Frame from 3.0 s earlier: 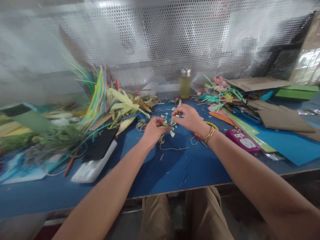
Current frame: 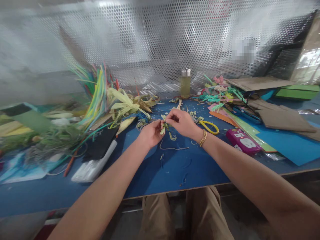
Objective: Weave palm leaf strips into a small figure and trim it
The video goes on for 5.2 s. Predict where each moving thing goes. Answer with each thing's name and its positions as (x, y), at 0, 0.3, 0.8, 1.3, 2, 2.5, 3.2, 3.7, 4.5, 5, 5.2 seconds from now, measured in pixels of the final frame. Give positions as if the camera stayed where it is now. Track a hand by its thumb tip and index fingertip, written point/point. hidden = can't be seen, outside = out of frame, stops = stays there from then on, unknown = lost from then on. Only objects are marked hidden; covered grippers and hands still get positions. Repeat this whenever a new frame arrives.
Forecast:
small woven palm leaf figure: (165, 126) (165, 126) (165, 127) (168, 125) (169, 128) (168, 129) (171, 130) (171, 132) (169, 131) stops
left hand: (161, 121)/(161, 121) (162, 121)/(161, 121) (162, 124)/(161, 123) (166, 118)/(164, 121) (167, 120)/(164, 122) (168, 123)/(164, 123) (171, 126)/(168, 127) (171, 125)/(167, 126) (169, 127)/(170, 123) (168, 125)/(167, 129) (170, 126)/(168, 129)
right hand: (168, 120)/(169, 122) (170, 118)/(171, 120) (170, 119)/(172, 121) (174, 117)/(176, 118) (173, 120)/(173, 122) (170, 121)/(172, 123) (171, 122)/(164, 121) (169, 126)/(169, 126) (171, 125)/(173, 128) (171, 123)/(172, 126) (171, 123)/(172, 125)

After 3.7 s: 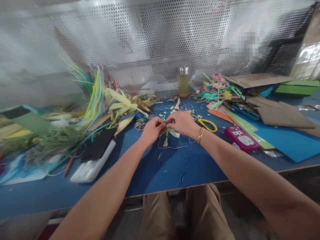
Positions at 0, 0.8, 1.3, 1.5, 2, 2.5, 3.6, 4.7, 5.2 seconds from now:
small woven palm leaf figure: (169, 131) (167, 130) (165, 130) (165, 130) (166, 130) (166, 130) (165, 130) (163, 129) (162, 129)
left hand: (168, 124)/(164, 125) (166, 127)/(167, 122) (166, 124)/(164, 128) (167, 125)/(166, 128) (166, 127)/(165, 125) (167, 127)/(164, 122) (166, 124)/(165, 124) (163, 123)/(160, 125) (159, 123)/(159, 125)

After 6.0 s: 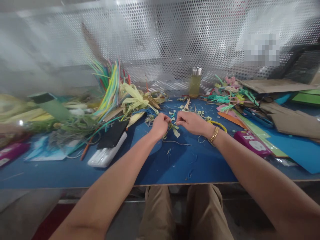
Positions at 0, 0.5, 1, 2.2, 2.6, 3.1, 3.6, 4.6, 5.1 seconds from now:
small woven palm leaf figure: (173, 127) (177, 128) (181, 131) (177, 119) (175, 118) (177, 118) (183, 122) (184, 128) (185, 129)
scissors with red and yellow handles: (211, 123) (211, 123) (211, 123) (212, 119) (200, 105) (195, 113) (190, 116) stops
left hand: (168, 120)/(170, 122) (177, 124)/(173, 121) (181, 133)/(182, 129) (178, 118)/(174, 118) (175, 116)/(171, 116) (176, 117)/(172, 115) (186, 123)/(181, 117) (183, 125)/(182, 127) (185, 127)/(182, 130)
right hand: (178, 122)/(179, 123) (179, 120)/(181, 121) (180, 116)/(180, 116) (212, 124)/(211, 117) (197, 116)/(195, 107) (189, 122)/(192, 113) (184, 124)/(187, 113) (186, 128)/(185, 119) (184, 128)/(185, 118)

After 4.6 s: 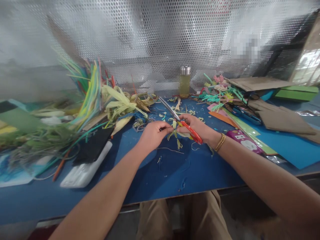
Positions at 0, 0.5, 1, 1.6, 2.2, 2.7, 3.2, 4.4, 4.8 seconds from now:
small woven palm leaf figure: (175, 133) (176, 134) (176, 133) (173, 132) (174, 131) (171, 127) (172, 127) (173, 127) (172, 135)
scissors with red and yellow handles: (182, 123) (180, 122) (182, 120) (180, 123) (181, 121) (191, 134) (191, 144) (187, 141) (189, 133)
left hand: (173, 130)/(173, 132) (176, 131)/(173, 134) (174, 132)/(172, 134) (174, 129)/(171, 131) (172, 130)/(170, 131) (169, 126)/(166, 129) (169, 126)/(167, 129) (172, 127)/(170, 130) (165, 126)/(163, 129)
right hand: (177, 133)/(176, 123) (175, 133)/(175, 121) (175, 129)/(177, 120) (174, 134)/(175, 122) (174, 131)/(176, 121) (195, 133)/(191, 141) (190, 149)/(200, 162) (184, 149)/(195, 150) (187, 139)/(194, 143)

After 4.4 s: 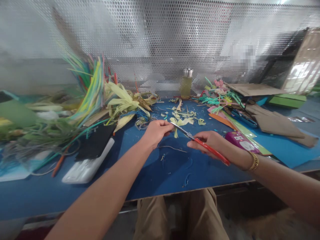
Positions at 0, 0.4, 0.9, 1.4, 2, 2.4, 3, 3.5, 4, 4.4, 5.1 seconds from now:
small woven palm leaf figure: (177, 126) (175, 134) (175, 134) (175, 120) (175, 125) (179, 132) (178, 130) (170, 122) (166, 122) (166, 123) (169, 122)
scissors with red and yellow handles: (194, 139) (198, 130) (180, 125) (184, 116) (191, 110) (184, 117) (186, 116) (189, 114) (184, 124) (184, 124) (189, 114)
left hand: (176, 126)/(174, 129) (169, 125)/(167, 127) (156, 125)/(153, 125) (165, 116)/(163, 122) (177, 124)/(173, 122) (182, 131)/(177, 131) (179, 127)/(174, 130) (169, 118)/(166, 119) (167, 117)/(163, 119) (167, 119)/(163, 120) (169, 119)/(166, 119)
right hand: (188, 147)/(198, 149) (192, 137)/(198, 141) (182, 130)/(178, 124) (186, 122)/(184, 114) (183, 117)/(187, 106) (177, 126)/(180, 115) (177, 124)/(179, 115) (184, 121)/(182, 116) (183, 133)/(180, 131) (182, 133)/(181, 134) (182, 119)/(183, 119)

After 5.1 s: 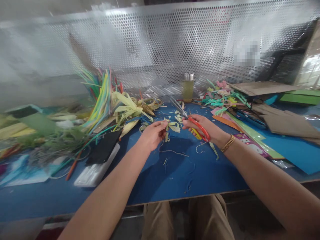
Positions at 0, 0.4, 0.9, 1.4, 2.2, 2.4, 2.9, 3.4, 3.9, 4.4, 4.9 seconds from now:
small woven palm leaf figure: (170, 127) (174, 128) (172, 124) (157, 124) (162, 123) (162, 124) (162, 124) (162, 123) (175, 128) (178, 128) (179, 126)
scissors with red and yellow handles: (189, 118) (186, 120) (188, 117) (177, 131) (177, 132) (177, 132) (177, 131) (177, 130) (187, 119) (187, 119) (190, 117)
left hand: (170, 124)/(167, 123) (173, 127)/(170, 123) (170, 122)/(166, 124) (157, 115)/(152, 119) (162, 118)/(158, 119) (161, 118)/(158, 119) (162, 118)/(159, 120) (163, 118)/(159, 120) (177, 126)/(173, 123) (180, 130)/(175, 127) (176, 127)/(174, 131)
right hand: (182, 123)/(183, 123) (177, 128)/(180, 120) (180, 124)/(183, 116) (170, 137)/(175, 138) (169, 137)/(175, 138) (169, 137)/(175, 138) (169, 137)/(176, 138) (170, 136)/(176, 138) (179, 126)/(183, 116) (179, 127)/(181, 120) (182, 125)/(184, 117)

